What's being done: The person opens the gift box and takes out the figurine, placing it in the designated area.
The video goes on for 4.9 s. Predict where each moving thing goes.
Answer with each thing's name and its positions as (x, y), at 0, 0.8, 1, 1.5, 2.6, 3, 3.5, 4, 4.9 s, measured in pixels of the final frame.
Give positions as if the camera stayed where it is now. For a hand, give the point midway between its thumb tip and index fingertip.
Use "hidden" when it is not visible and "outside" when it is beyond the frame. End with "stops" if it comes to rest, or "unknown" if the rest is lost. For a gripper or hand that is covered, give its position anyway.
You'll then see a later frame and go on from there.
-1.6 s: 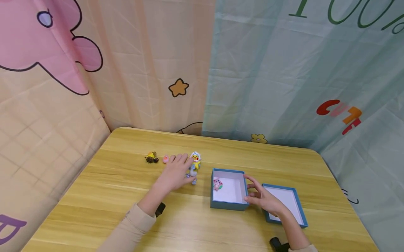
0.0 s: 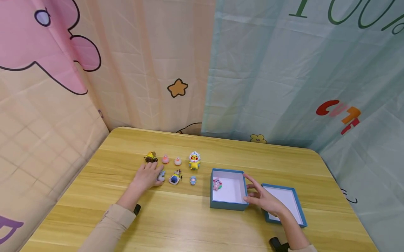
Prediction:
left hand: (161, 176) (161, 176) (162, 175) (182, 170) (227, 186) (227, 190) (224, 189) (222, 188) (229, 186)

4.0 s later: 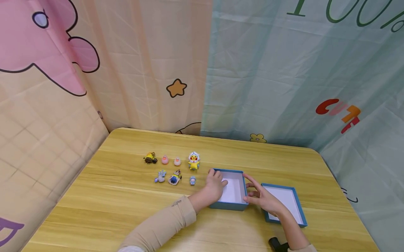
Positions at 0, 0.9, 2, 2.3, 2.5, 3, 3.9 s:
pink and green figurine: hidden hidden (195, 169) (180, 169) (171, 170) (155, 171) (147, 176)
left hand: (221, 188) (229, 186) (195, 171) (180, 172) (171, 171) (155, 172) (147, 178)

